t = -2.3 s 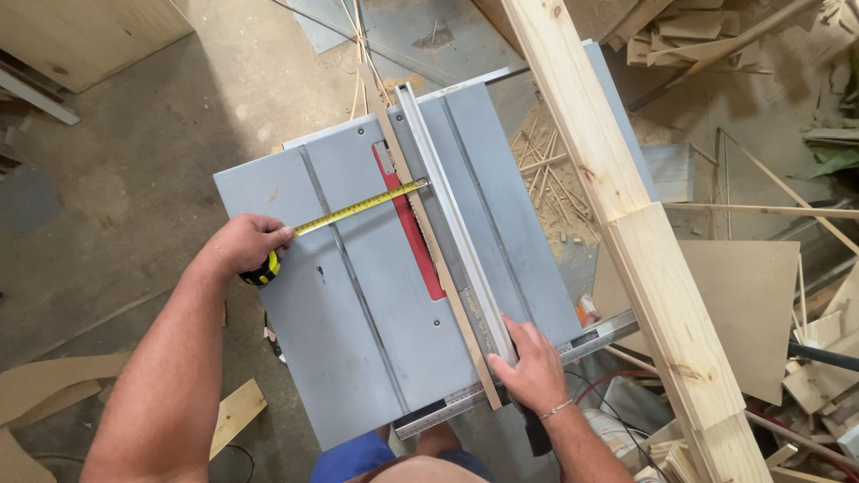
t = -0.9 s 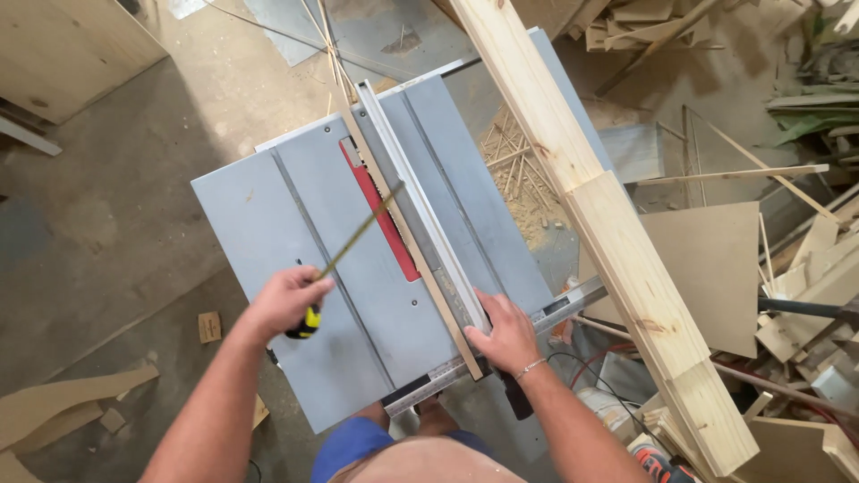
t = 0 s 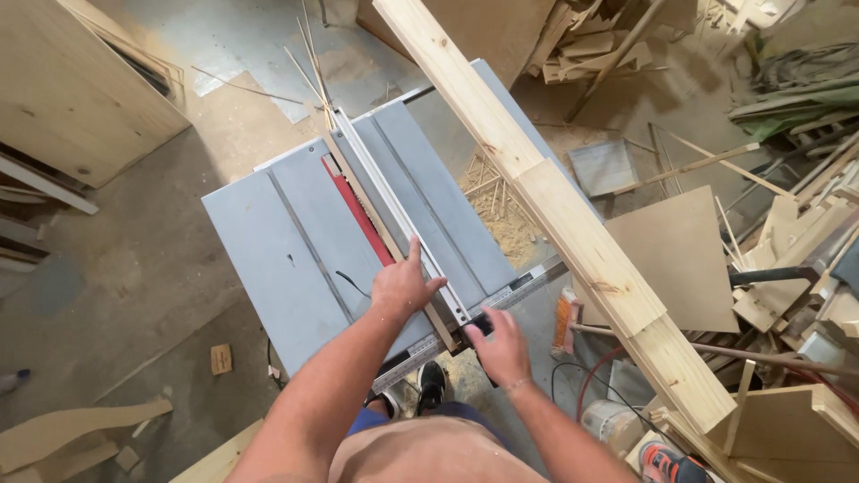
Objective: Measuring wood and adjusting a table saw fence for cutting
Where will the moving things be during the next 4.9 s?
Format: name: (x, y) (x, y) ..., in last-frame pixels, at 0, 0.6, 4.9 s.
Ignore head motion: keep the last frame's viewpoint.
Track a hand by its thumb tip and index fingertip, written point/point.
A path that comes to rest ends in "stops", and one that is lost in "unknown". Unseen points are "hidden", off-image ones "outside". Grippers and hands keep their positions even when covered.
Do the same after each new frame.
left hand: (447, 280)/(414, 239) (442, 273)/(411, 234) (492, 378)/(477, 382)
right hand: (471, 329)/(478, 312) (509, 326)/(488, 346) unknown

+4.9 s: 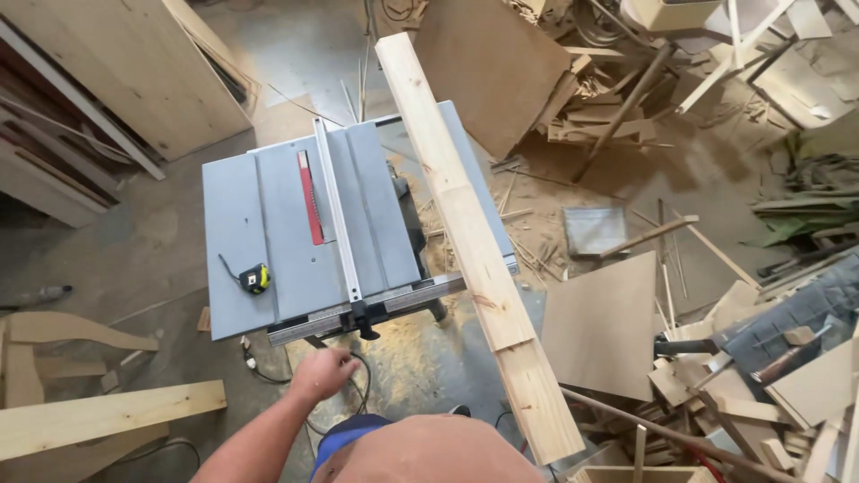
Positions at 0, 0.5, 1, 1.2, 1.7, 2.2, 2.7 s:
yellow and black tape measure: (254, 279) (257, 273) (366, 232) (369, 221) (378, 226) stops
short pine board: (485, 266) (485, 266) (485, 266) (485, 276) (489, 263) (489, 295) (412, 456)
left hand: (356, 363)/(347, 365) (278, 284)/(253, 264) (365, 241)/(378, 226) (369, 227)/(391, 217) (311, 359)/(303, 359) (308, 352)/(309, 353) (290, 317)/(294, 317)

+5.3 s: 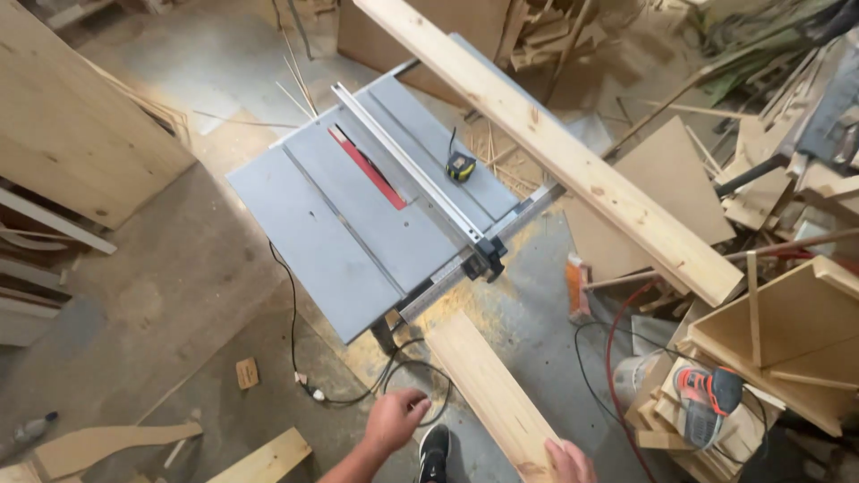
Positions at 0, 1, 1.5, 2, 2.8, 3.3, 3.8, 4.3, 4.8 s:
short pine board: (497, 398) (456, 258) (453, 258) (450, 251) (441, 240) (431, 233) (424, 226) (412, 216) (406, 206)
left hand: (428, 403)/(426, 405) (453, 280)/(423, 237) (449, 278)/(420, 235) (448, 270)/(416, 229) (438, 261)/(407, 219) (433, 257)/(400, 215) (426, 249)/(394, 210) (446, 272)/(415, 232) (458, 281)/(416, 233)
right hand: (534, 466)/(547, 441) (499, 350)/(491, 290) (520, 324)/(484, 281) (515, 316)/(480, 275) (506, 304)/(469, 262) (498, 294)/(462, 255) (488, 288)/(453, 247) (477, 274)/(442, 236) (469, 266)/(435, 228)

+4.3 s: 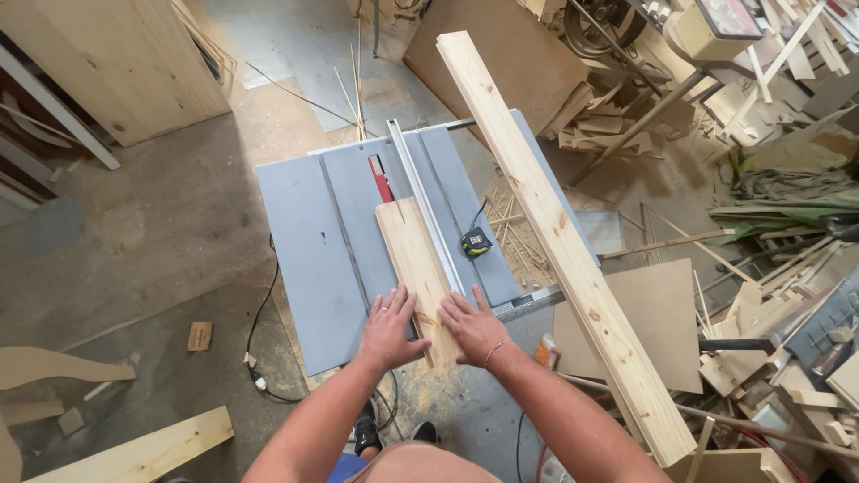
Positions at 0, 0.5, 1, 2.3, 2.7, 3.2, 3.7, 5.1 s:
short pine board: (419, 282) (416, 269) (412, 254) (400, 216) (396, 206) (392, 198) (392, 193) (386, 177)
left hand: (431, 348)/(415, 296) (439, 361)/(416, 299) (433, 343)/(413, 287) (418, 299)/(401, 253) (412, 287)/(397, 243) (408, 277)/(393, 234) (407, 271)/(392, 228) (400, 255)/(388, 215)
right hand: (458, 360)/(439, 310) (453, 349)/(436, 299) (448, 334)/(434, 284) (443, 282)/(431, 250) (438, 275)/(428, 241) (435, 268)/(424, 233) (435, 263)/(424, 229) (427, 245)/(417, 213)

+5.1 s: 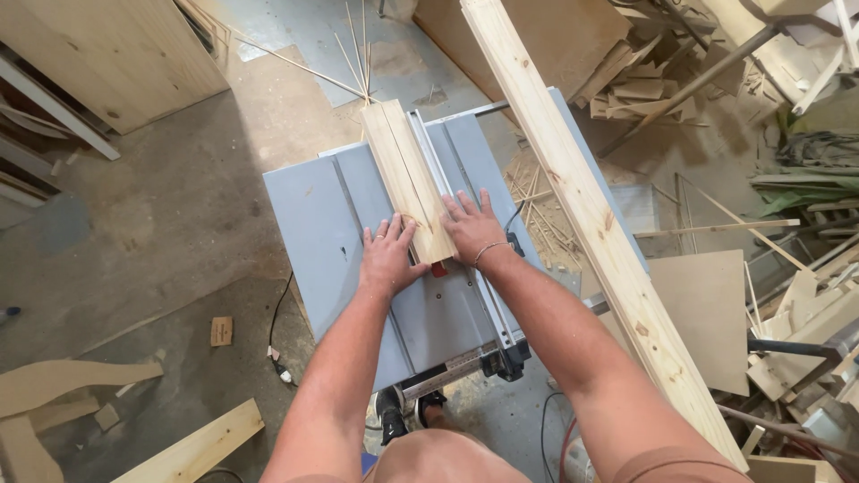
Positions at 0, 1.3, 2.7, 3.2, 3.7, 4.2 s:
short pine board: (408, 181) (372, 140) (347, 269) (376, 294) (457, 360) (486, 350)
narrow pine strip: hidden (398, 122) (470, 161) (461, 162) stops
left hand: (428, 269)/(412, 223) (388, 223)/(379, 180) (374, 348)/(331, 326) (421, 366)/(395, 360) (462, 416)/(450, 390) (484, 376)/(471, 322)
right hand: (456, 255)/(444, 219) (434, 195)/(422, 161) (511, 226)/(498, 201) (447, 348)/(444, 334) (493, 422)/(486, 411) (521, 403)/(509, 397)

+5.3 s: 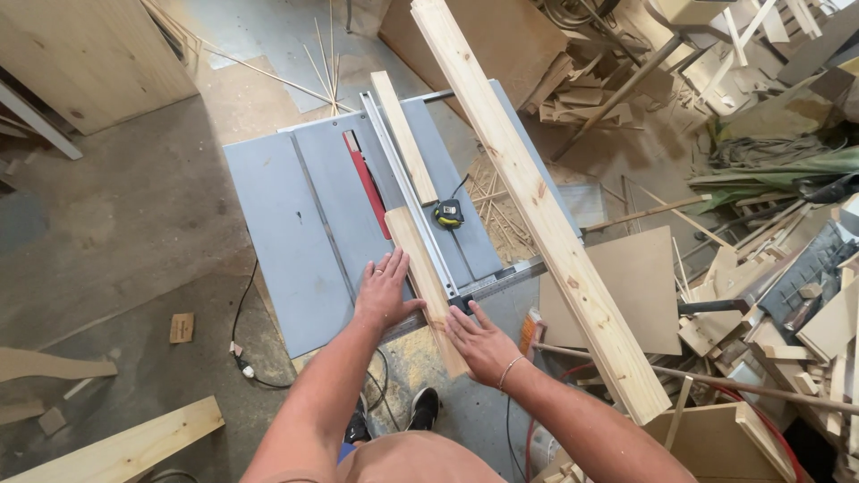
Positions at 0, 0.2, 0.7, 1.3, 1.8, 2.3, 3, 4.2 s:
short pine board: (427, 291) (424, 286) (418, 278) (411, 269) (406, 260) (401, 249) (392, 231) (381, 199)
left hand: (429, 309)/(406, 257) (424, 302)/(403, 252) (419, 295)/(404, 257) (422, 306)/(405, 264) (416, 299)/(403, 262) (416, 302)/(404, 265) (423, 317)/(405, 270) (340, 301)/(320, 270)
right hand: (472, 371)/(446, 327) (468, 364)/(444, 321) (461, 352)/(437, 312) (454, 336)/(430, 303) (451, 325)/(425, 294) (441, 315)/(418, 284) (431, 285)/(407, 265) (418, 254)/(402, 230)

